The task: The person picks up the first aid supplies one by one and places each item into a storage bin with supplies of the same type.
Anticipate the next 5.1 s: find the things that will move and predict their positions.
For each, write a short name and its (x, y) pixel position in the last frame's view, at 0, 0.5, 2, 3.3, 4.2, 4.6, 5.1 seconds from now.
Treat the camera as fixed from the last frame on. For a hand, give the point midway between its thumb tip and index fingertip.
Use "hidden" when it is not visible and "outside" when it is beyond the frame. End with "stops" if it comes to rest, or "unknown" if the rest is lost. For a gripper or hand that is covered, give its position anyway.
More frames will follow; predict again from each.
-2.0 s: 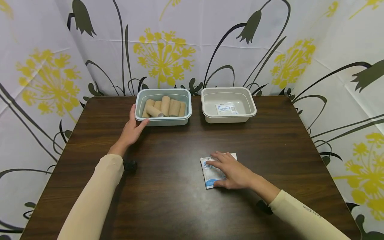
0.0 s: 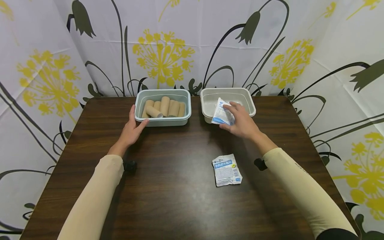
white packet with blue wave stripe: (223, 113) (228, 102) (229, 109) (229, 109) (229, 109) (229, 109) hidden
white packet with blue label and yellow dot: (226, 170) (226, 170) (226, 170) (225, 172) (220, 165) (224, 134) (227, 109)
right hand: (214, 116) (220, 105) (216, 145) (215, 173) (211, 165) (214, 136) (218, 113)

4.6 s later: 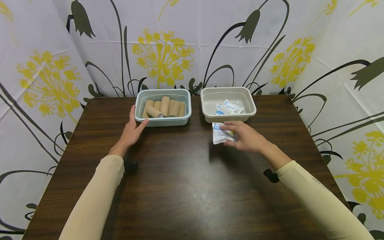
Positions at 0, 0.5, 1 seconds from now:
white packet with blue label and yellow dot: (224, 133) (227, 109) (226, 102)
right hand: (214, 136) (218, 112) (218, 106)

